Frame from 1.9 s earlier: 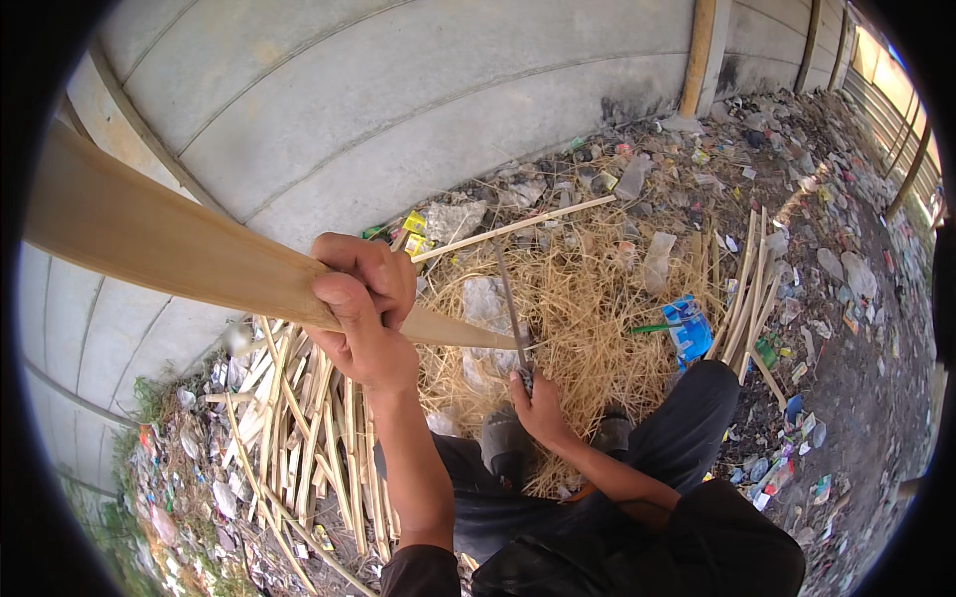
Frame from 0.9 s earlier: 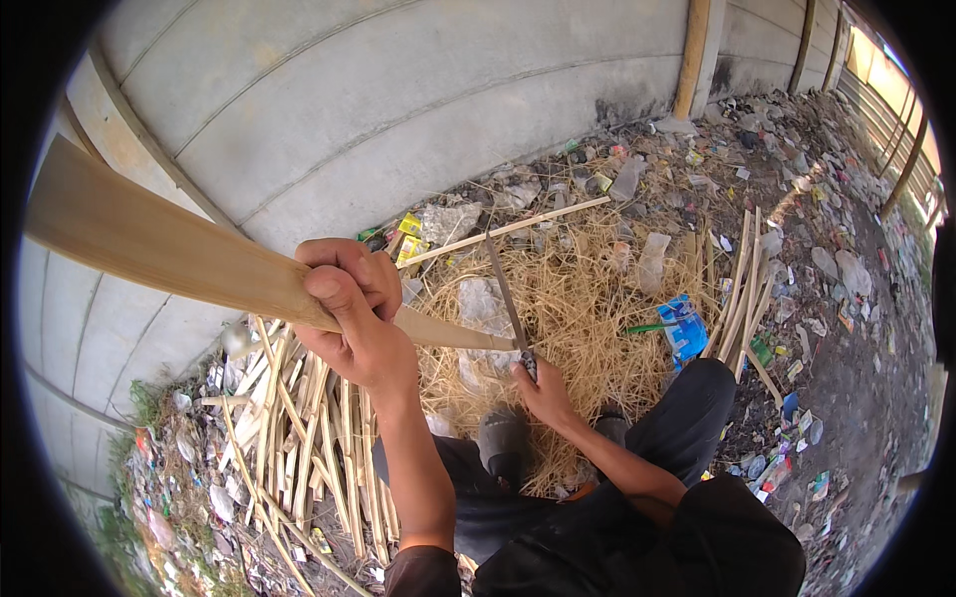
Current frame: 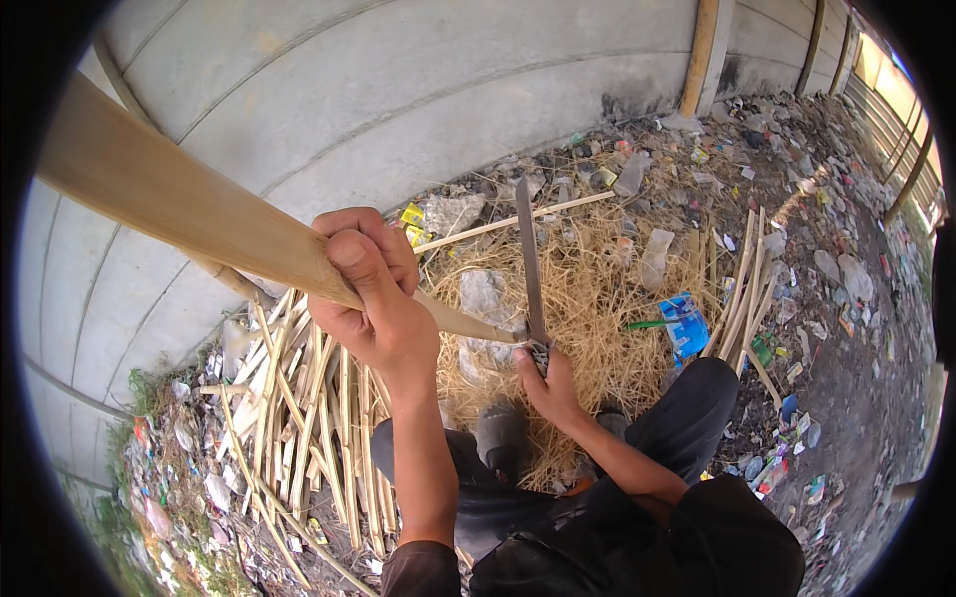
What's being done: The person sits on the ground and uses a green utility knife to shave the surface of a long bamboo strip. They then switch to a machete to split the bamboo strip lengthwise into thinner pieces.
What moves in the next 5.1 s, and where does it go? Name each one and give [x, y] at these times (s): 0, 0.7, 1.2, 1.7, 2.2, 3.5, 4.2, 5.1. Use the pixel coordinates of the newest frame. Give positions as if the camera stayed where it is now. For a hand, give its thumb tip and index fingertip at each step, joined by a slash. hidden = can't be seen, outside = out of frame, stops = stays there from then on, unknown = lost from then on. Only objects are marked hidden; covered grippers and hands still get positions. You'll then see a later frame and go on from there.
long bamboo strip: [291, 254] [292, 225] [298, 216] [282, 228] [263, 248] [250, 312] [266, 310] [254, 346]
machete: [532, 281] [508, 338] [527, 354] [516, 321] [512, 329] [514, 346] [484, 320] [476, 320]
left hand: [336, 228]/[386, 254] [327, 195]/[374, 210] [326, 183]/[372, 195] [302, 196]/[351, 208] [285, 217]/[336, 229] [254, 312]/[323, 307] [274, 301]/[337, 293] [245, 364]/[323, 358]
right hand: [518, 357]/[524, 364] [513, 390]/[519, 400] [527, 391]/[531, 405] [523, 371]/[529, 382] [519, 379]/[523, 391] [512, 372]/[521, 378] [495, 377]/[500, 385] [494, 374]/[500, 384]

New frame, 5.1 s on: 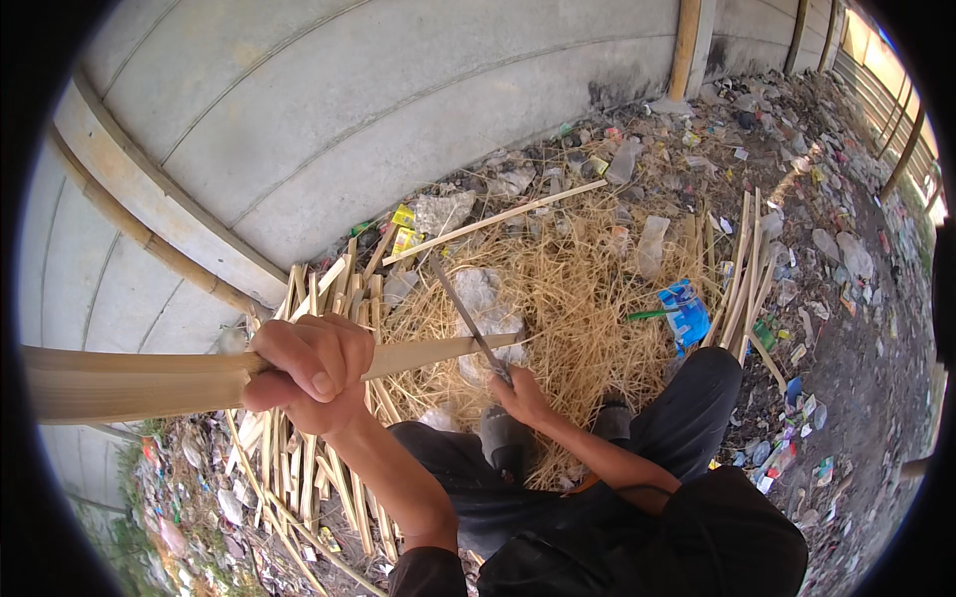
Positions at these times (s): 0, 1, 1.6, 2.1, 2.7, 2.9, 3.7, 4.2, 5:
long bamboo strip: [236, 379] [237, 386] [253, 410] [229, 292] [236, 245] [243, 224] [247, 242] [252, 236] [262, 193]
machete: [471, 321] [488, 331] [513, 336] [511, 331] [470, 332] [524, 356] [506, 313] [511, 318] [528, 306]
left hand: [229, 398]/[307, 385] [227, 422]/[312, 397] [243, 442]/[333, 434] [232, 260]/[288, 232] [232, 194]/[286, 190] [242, 175]/[299, 175] [254, 190]/[314, 193] [255, 185]/[315, 193] [265, 218]/[317, 205]
right hand: [492, 375]/[499, 384] [514, 375]/[520, 387] [518, 376]/[531, 387] [516, 379]/[524, 390] [489, 378]/[497, 382] [516, 381]/[522, 391] [507, 378]/[510, 389] [507, 377]/[509, 390] [521, 367]/[521, 387]

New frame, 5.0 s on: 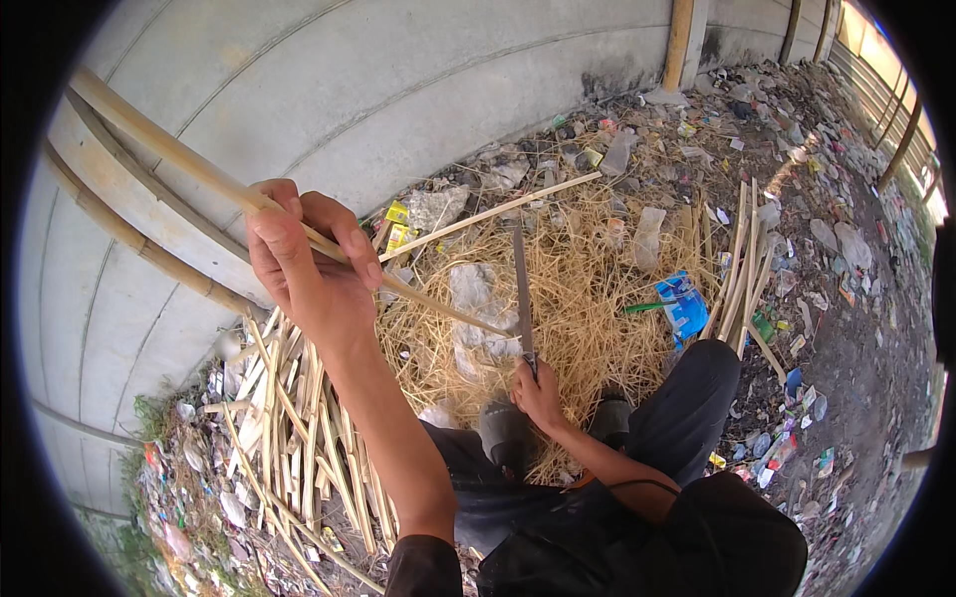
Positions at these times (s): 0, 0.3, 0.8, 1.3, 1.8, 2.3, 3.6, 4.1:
long bamboo strip: [246, 199] [268, 170] [255, 182] [259, 188] [265, 191] [272, 178] stops
machete: [524, 301] [502, 329] [506, 287] [511, 289] [508, 289] [506, 310] [512, 313] [510, 326]
left hand: [249, 224]/[302, 208] [286, 172]/[315, 170] [279, 168]/[300, 187] [282, 172]/[300, 193] [286, 177]/[303, 197] [297, 160]/[311, 179] [296, 142]/[303, 163] [302, 143]/[304, 165]
right hand: [518, 364]/[519, 384] [506, 378]/[511, 401] [516, 348]/[519, 368] [516, 356]/[518, 374] [511, 355]/[518, 366] [519, 364]/[527, 381] [520, 363]/[522, 382] [511, 360]/[522, 381]

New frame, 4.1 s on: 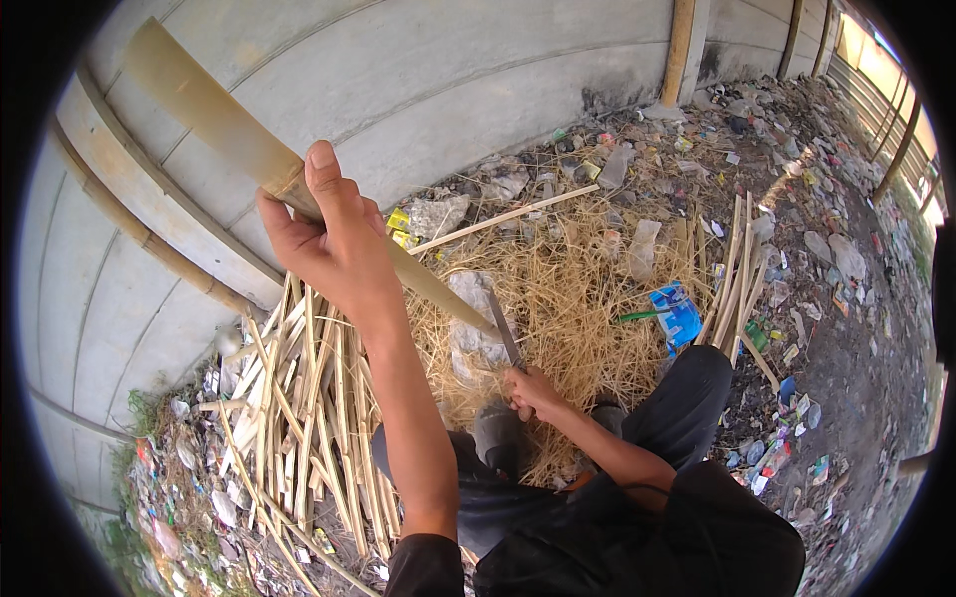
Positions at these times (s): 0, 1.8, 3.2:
long bamboo strip: [290, 178] [292, 205] [273, 353]
left hand: [325, 144]/[324, 165] [318, 170]/[323, 191] [123, 366]/[162, 349]

